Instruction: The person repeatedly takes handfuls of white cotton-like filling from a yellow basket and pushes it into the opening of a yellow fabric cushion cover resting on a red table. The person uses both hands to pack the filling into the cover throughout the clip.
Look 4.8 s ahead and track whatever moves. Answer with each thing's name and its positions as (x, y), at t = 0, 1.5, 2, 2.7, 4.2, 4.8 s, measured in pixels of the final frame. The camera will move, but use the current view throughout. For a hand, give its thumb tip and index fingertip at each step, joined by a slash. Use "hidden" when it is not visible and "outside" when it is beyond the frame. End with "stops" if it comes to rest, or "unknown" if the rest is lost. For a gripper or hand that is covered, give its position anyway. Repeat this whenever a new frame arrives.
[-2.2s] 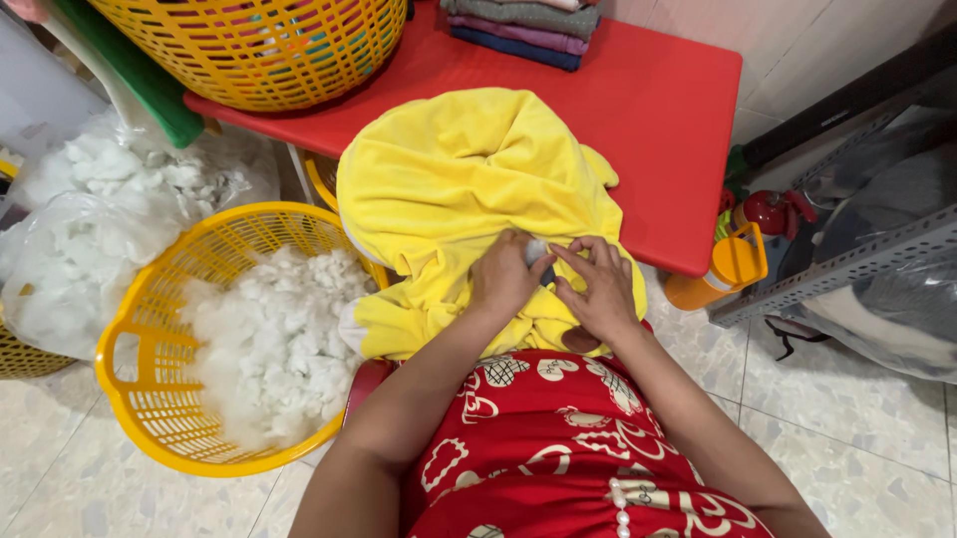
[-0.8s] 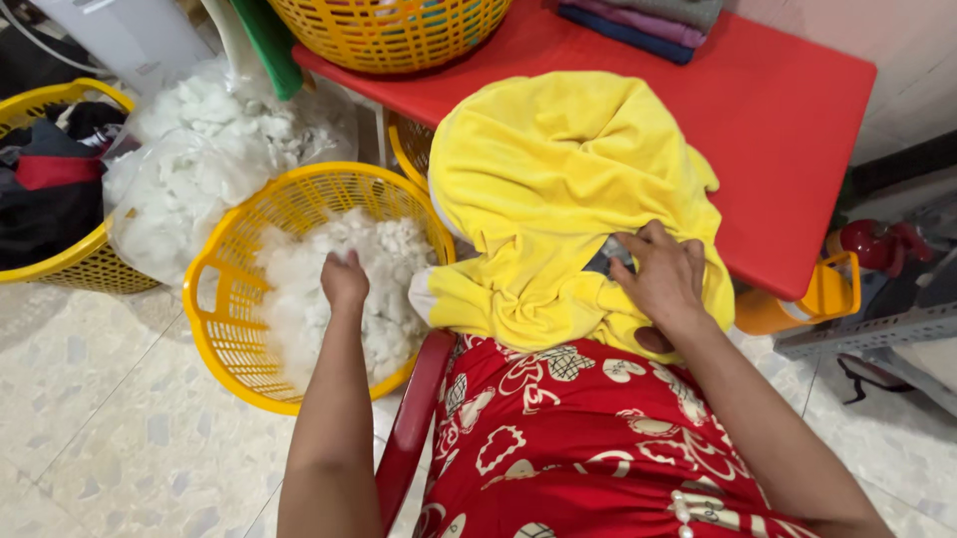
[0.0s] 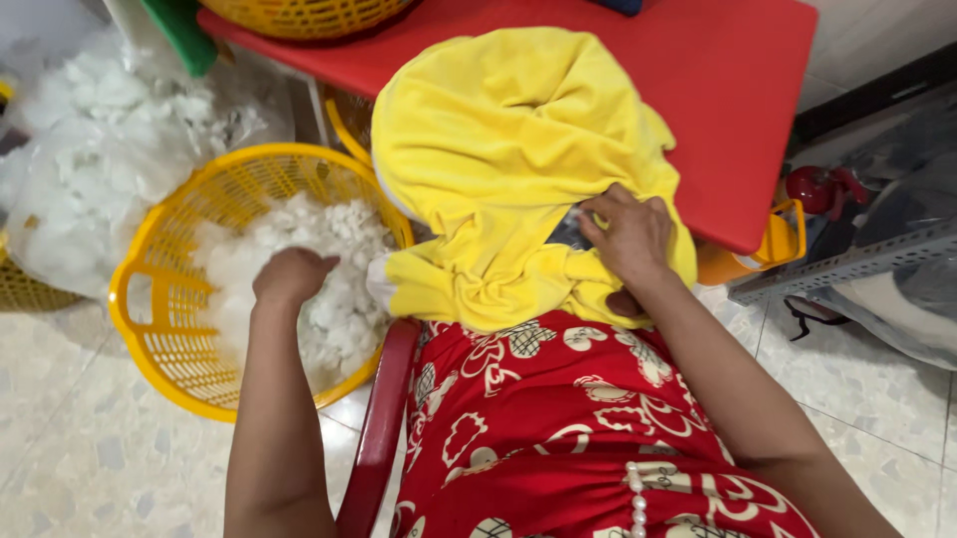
left hand: (338, 259)/(317, 270) (323, 268)/(315, 261) (563, 236)/(565, 231) (561, 213)/(556, 205) (284, 295)/(262, 296) (555, 242)/(564, 234)
right hand: (579, 221)/(586, 211) (591, 228)/(581, 204) (581, 216)/(579, 209) (581, 218)/(583, 211) (372, 258)/(338, 234) (597, 231)/(597, 208)

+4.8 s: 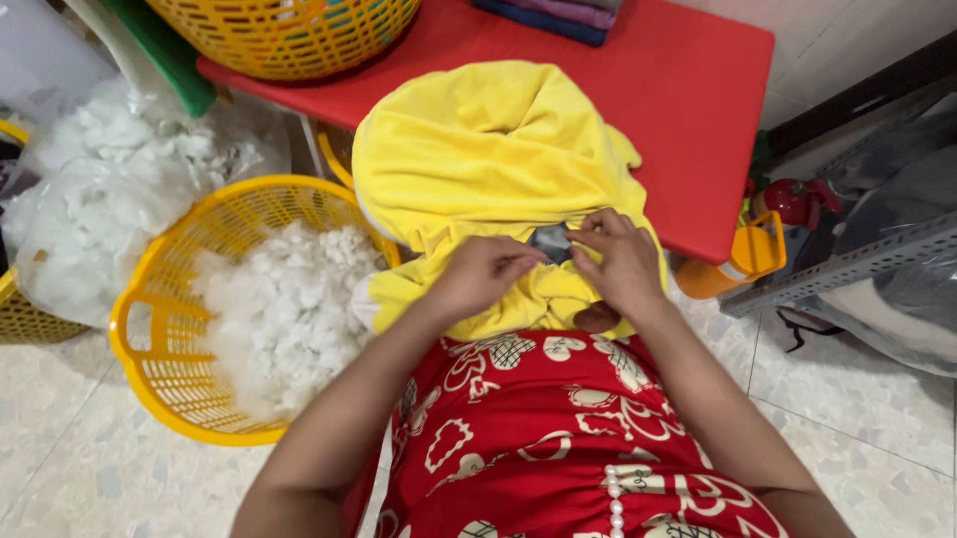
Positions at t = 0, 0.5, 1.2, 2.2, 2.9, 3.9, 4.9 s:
tuft of white filling: hidden hidden (547, 245) (534, 249) (526, 241) (533, 250) (529, 262)
left hand: (529, 267)/(539, 259) (560, 236)/(550, 210) (541, 263)/(543, 257) (524, 254)/(529, 245) (538, 255)/(529, 244) (518, 252)/(519, 244) (523, 265)/(529, 251)
right hand: (571, 255)/(570, 233) (568, 242)/(571, 207) (569, 250)/(570, 220) (548, 266)/(552, 258) (553, 274)/(537, 247) (553, 257)/(556, 249) (559, 275)/(535, 255)

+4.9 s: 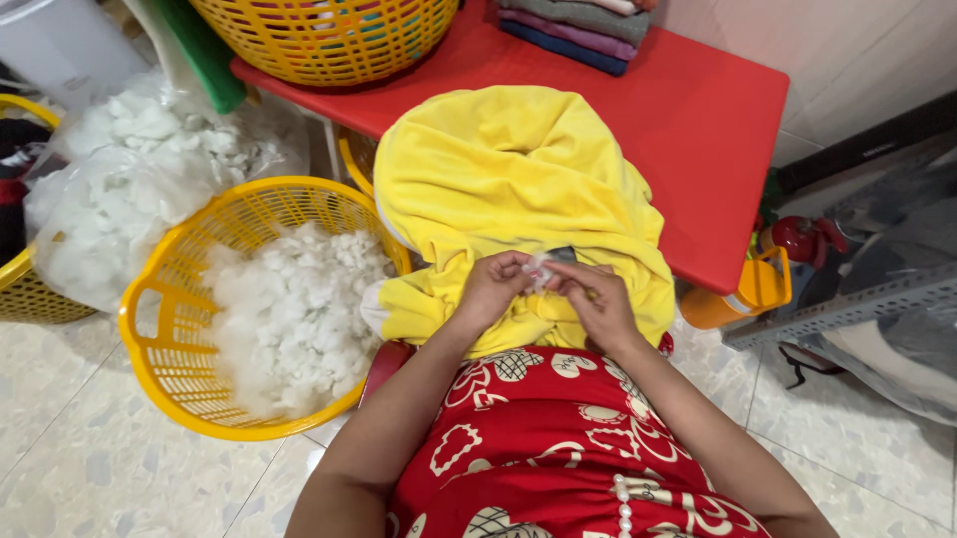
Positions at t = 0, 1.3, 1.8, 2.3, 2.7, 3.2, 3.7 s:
left hand: (532, 276)/(538, 264) (322, 370)/(304, 353) (430, 269)/(426, 248) (548, 261)/(528, 205) (540, 252)/(526, 209) (529, 231)/(531, 218) (526, 242)/(530, 219)
right hand: (567, 287)/(544, 266) (559, 277)/(547, 264) (583, 258)/(594, 212) (580, 257)/(576, 213) (562, 256)/(556, 214) (558, 242)/(557, 223) (559, 250)/(561, 228)

